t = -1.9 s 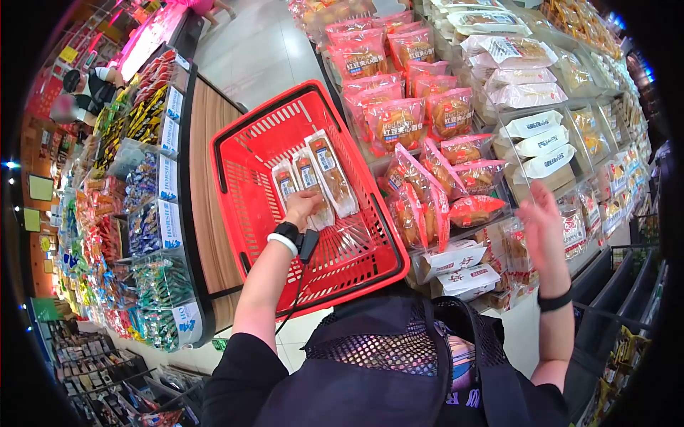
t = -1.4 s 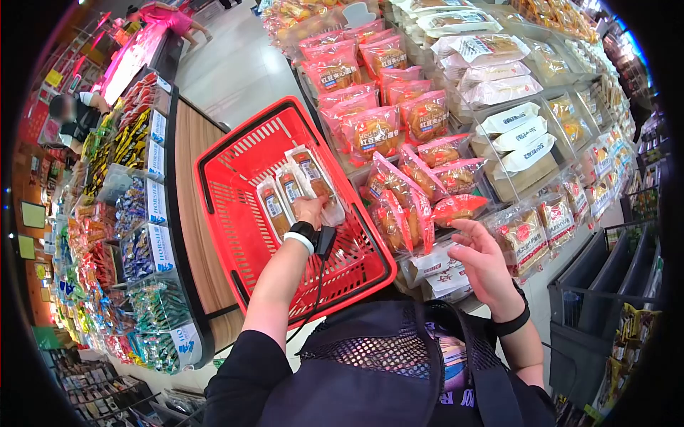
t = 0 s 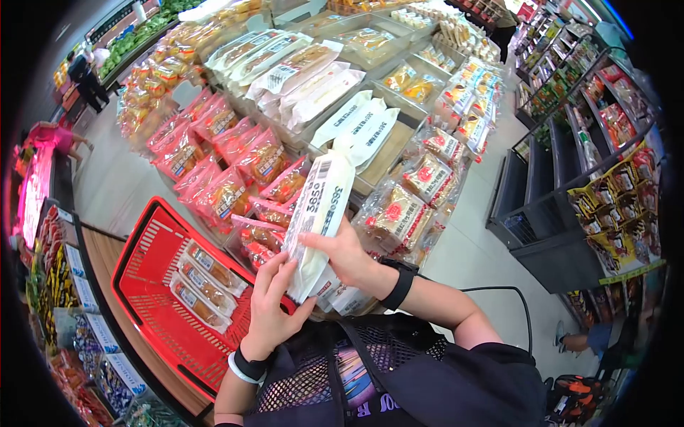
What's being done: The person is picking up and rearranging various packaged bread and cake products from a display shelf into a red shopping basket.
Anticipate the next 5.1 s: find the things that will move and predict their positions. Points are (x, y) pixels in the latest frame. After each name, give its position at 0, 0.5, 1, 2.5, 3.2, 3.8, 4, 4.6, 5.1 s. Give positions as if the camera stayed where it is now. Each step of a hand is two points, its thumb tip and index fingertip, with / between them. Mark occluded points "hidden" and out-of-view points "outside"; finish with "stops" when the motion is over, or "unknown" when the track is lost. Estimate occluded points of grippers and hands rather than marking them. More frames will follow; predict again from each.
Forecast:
long bread in white wrapper: (318, 219) (392, 136) (396, 131) (390, 144) stops
long bread in white wrapper: (199, 304) (199, 304) (199, 304) (199, 304) (195, 297) (190, 301) (166, 281) (261, 243) (319, 196)
left hand: (306, 295)/(295, 262) (265, 291)/(254, 271) (261, 290)/(252, 273) (177, 293)/(170, 289) (207, 300)/(209, 301) (193, 299)/(194, 296) (178, 296)/(176, 286) (280, 296)/(260, 257) (271, 296)/(255, 261)
right hand: (304, 235)/(311, 207) (379, 129)/(409, 131) (384, 129)/(417, 133) (378, 163)/(383, 158) (378, 182)/(373, 177) (368, 188)/(364, 173) (312, 241)/(304, 216) (276, 266)/(273, 235) (317, 190)/(323, 174)

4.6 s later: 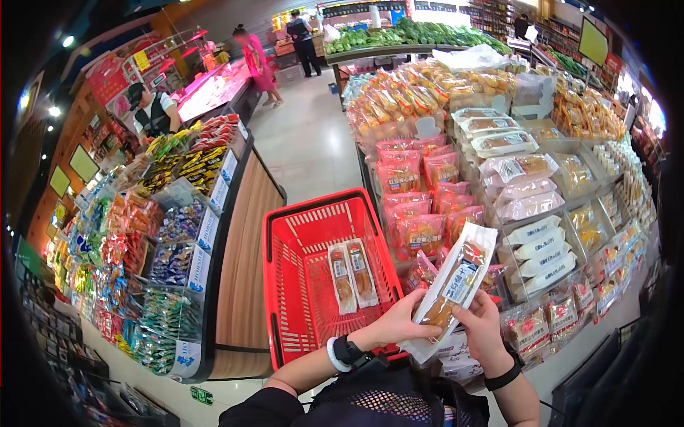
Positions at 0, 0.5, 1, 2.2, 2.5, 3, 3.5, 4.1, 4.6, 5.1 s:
long bread in white wrapper: (453, 288) (506, 282) (543, 231) (537, 228) stops
long bread in white wrapper: (342, 279) (342, 279) (342, 279) (342, 279) (339, 272) (356, 252) (446, 295) (498, 295) (553, 252) (552, 250)
left hand: (439, 332)/(440, 297) (428, 328)/(434, 296) (381, 301)/(382, 283) (349, 287)/(343, 288) (351, 282)/(347, 284) (368, 272)/(357, 254) (436, 331)/(437, 282) (401, 310)/(405, 292) (394, 307)/(396, 293) (382, 291)/(384, 283)
right hand: (454, 311)/(463, 288) (509, 278)/(514, 269) (543, 225)/(548, 229) (525, 273)/(538, 254) (511, 281)/(522, 259) (442, 311)/(450, 284) (446, 317)/(456, 293) (501, 298)/(502, 286) (553, 251)/(553, 253) (547, 255)/(556, 255)

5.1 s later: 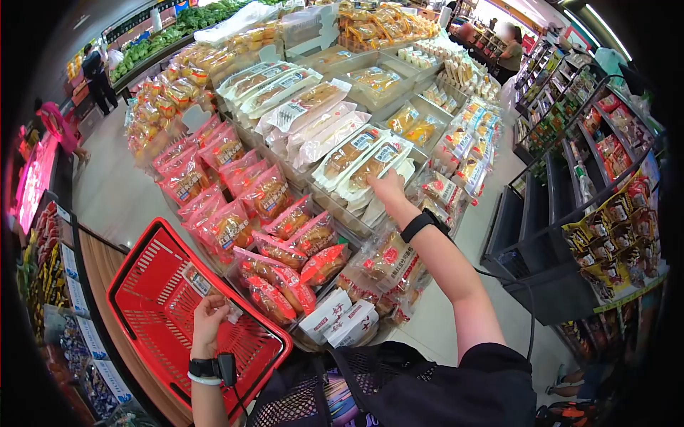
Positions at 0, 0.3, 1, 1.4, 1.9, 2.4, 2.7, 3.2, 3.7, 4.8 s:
long bread in white wrapper: (207, 290) (207, 290) (209, 292) (175, 297) (307, 272) (327, 269) (340, 263) (392, 229) (393, 186) (392, 180)
left hand: (226, 307)/(223, 298) (218, 302)/(214, 297) (223, 298)/(221, 299) (180, 307)/(181, 299) (299, 333)/(279, 291) (306, 318)/(293, 290) (311, 316)/(306, 292) (303, 320)/(289, 284) (201, 333)/(142, 275) (197, 375)/(147, 299)
right hand: (372, 177)/(384, 170) (365, 183)/(372, 175) (361, 222)/(378, 199) (325, 269)/(330, 237) (300, 295)/(300, 260) (321, 287)/(325, 256) (346, 273)/(331, 257) (398, 215)/(395, 211) (391, 173)/(393, 177) (375, 214)/(395, 177)

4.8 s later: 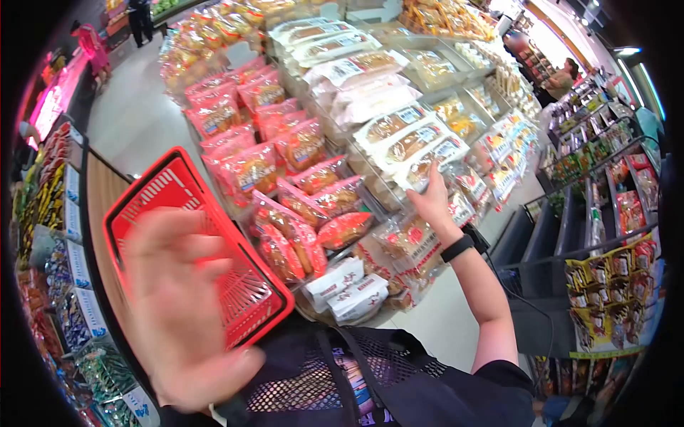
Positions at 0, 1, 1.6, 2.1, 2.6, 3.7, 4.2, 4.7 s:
purple rice sandwich pack: hidden (497, 146) (497, 146) (497, 146) (497, 143) (454, 157) (322, 234) (323, 256)
left hand: (206, 330)/(157, 218) (218, 274)/(219, 269) (216, 269)/(218, 264) (220, 269)/(222, 264) (227, 270)/(229, 258) (246, 227)/(243, 218) (303, 256)/(298, 229) (303, 273)/(298, 251)
right hand: (409, 191)/(437, 159) (412, 221)/(413, 212) (457, 196)/(462, 188) (497, 169)/(505, 168) (494, 148)/(500, 158) (447, 182)/(446, 159) (322, 265)/(320, 232) (329, 273)/(324, 242)

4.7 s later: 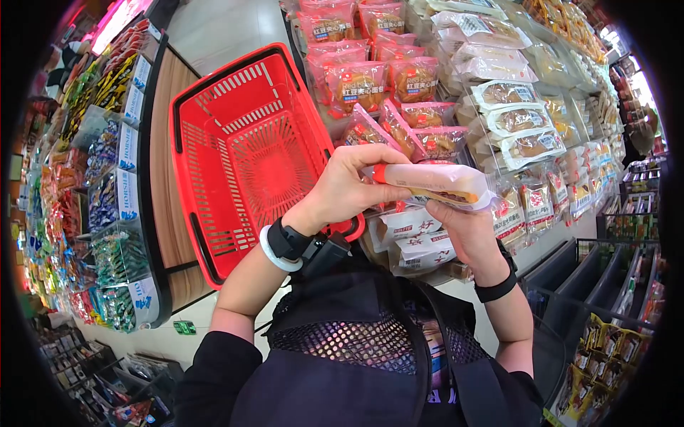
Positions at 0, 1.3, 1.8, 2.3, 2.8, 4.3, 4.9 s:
purple rice sandwich pack: (436, 184) (416, 178) (409, 226) (379, 167) (390, 163) (405, 163) (421, 181)
purple rice sandwich pack: hidden hidden hidden (584, 193) (579, 196) (504, 200) (433, 199)
left hand: (406, 195)/(409, 169) (391, 181)/(392, 168) (398, 230)/(399, 209) (370, 179)/(369, 160) (384, 179)/(380, 158) (391, 187)/(392, 158) (419, 210)/(419, 176)
right hand: (431, 205)/(435, 171) (421, 201)/(413, 183) (423, 246)/(427, 217) (575, 198)/(583, 204) (573, 199)/(576, 213) (528, 204)/(523, 185) (448, 198)/(450, 182)

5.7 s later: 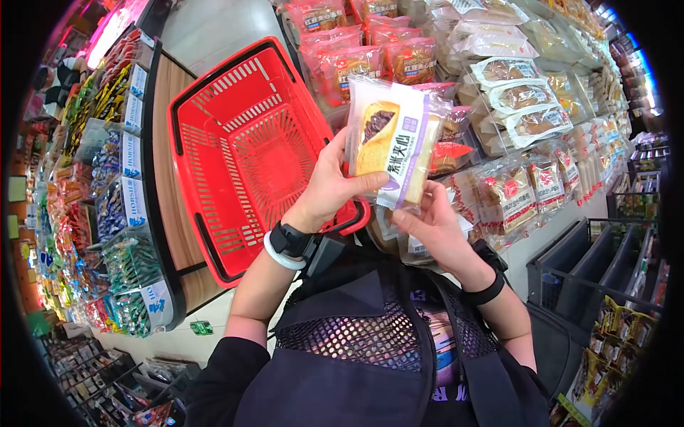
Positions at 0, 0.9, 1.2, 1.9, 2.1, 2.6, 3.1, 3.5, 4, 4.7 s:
purple rice sandwich pack: (385, 139) (384, 97) (395, 105) (391, 137) (280, 110) (277, 159) (260, 129) (252, 141) (251, 144) (256, 138)
purple rice sandwich pack: (393, 144) (386, 102) (396, 110) (392, 141) (281, 113) (279, 160) (261, 130) (253, 142) (252, 144) (257, 139)
left hand: (391, 179)/(379, 131) (396, 134)/(375, 105) (400, 142)/(383, 109) (383, 153)/(371, 128) (276, 129)/(272, 113) (274, 163)/(267, 152) (255, 140)/(250, 133) (250, 148)/(235, 136) (249, 160)/(237, 154) (261, 159)/(255, 150)
right hand: (399, 209)/(413, 182) (365, 237)/(364, 218) (467, 201)/(463, 177) (577, 153)/(579, 162) (580, 162)/(580, 168) (579, 196)/(581, 193) (581, 194)/(581, 190) (581, 197)/(585, 191) (593, 182)/(597, 181) (602, 165)/(603, 172)

